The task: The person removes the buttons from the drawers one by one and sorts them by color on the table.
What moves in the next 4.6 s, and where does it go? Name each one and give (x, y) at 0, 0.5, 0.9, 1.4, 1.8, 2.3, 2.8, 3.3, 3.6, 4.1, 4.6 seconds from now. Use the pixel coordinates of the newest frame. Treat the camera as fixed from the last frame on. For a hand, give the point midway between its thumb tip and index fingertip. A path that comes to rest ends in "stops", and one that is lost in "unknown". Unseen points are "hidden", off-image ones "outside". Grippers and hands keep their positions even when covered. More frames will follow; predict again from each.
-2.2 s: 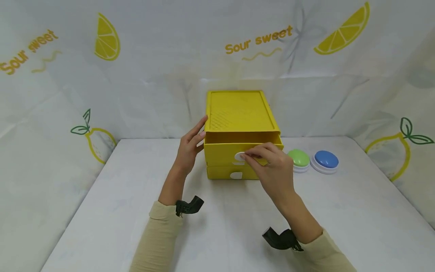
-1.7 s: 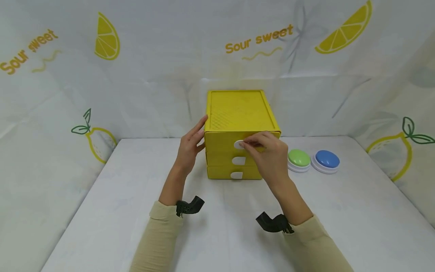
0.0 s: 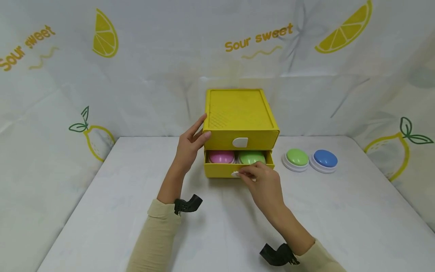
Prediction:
yellow drawer with white handle: (239, 170) (240, 180) (240, 192) stops
green button with white base: (252, 158) (252, 158) (252, 158) (252, 158) (253, 177) (253, 177) (254, 175) (256, 173) (268, 165) (300, 168) (305, 184)
right hand: (244, 175) (245, 188) (246, 200) (256, 175) (252, 171) (252, 173) (254, 173) (258, 169) (276, 156) (309, 159) (313, 172)

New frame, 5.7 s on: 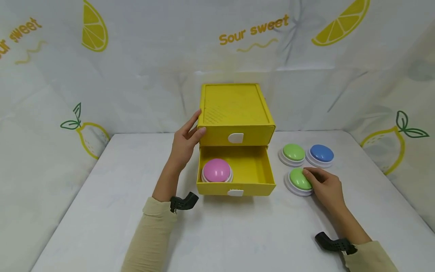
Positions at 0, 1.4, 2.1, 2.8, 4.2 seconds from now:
pink button with white base: (217, 171) (217, 171) (217, 171) (217, 172) (239, 161)
right hand: (310, 171) (301, 161) (235, 167) (221, 169) (243, 157)

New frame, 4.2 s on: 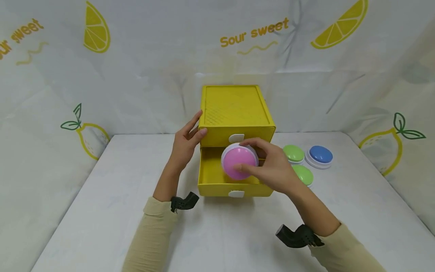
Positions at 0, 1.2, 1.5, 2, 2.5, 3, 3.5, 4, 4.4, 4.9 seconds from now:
pink button with white base: (240, 162) (323, 164) (334, 168) (334, 178) (331, 179) stops
right hand: (243, 158) (333, 156) (343, 160) (344, 169) (345, 171) (340, 175) (338, 174) (326, 164) (284, 179) (252, 194)

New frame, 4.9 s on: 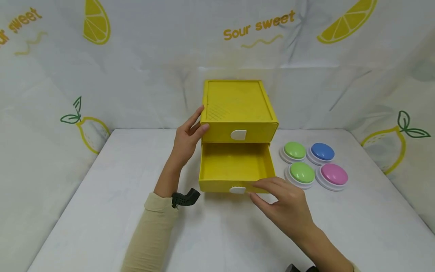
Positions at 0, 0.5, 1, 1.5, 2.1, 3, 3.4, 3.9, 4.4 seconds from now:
yellow drawer with white handle: (238, 187) (238, 186) (238, 173) (237, 158) (236, 151) stops
yellow drawer with white handle: hidden hidden hidden (234, 166) (234, 166) (233, 169) (234, 179) (235, 192) (235, 193)
right hand: (254, 191) (246, 191) (245, 177) (245, 161) (245, 155) (239, 172) (240, 184) (242, 198) (251, 180)

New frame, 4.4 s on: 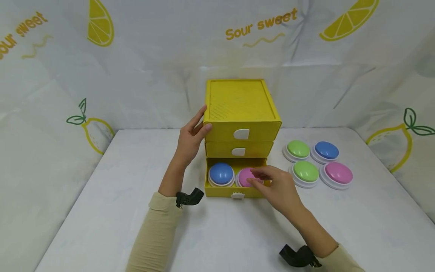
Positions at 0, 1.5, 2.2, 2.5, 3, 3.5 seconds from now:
pink button with white base: (249, 178) (248, 178) (251, 177) (257, 171) (310, 169) (334, 177)
right hand: (254, 179) (248, 176) (251, 175) (261, 163) (317, 155) (346, 165)

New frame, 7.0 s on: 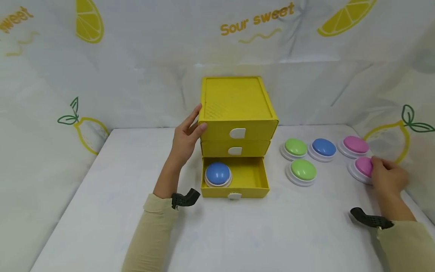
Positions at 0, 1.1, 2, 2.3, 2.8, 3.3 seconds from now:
right hand: (382, 156) (275, 153) (225, 171) (221, 173) (219, 174) (225, 169)

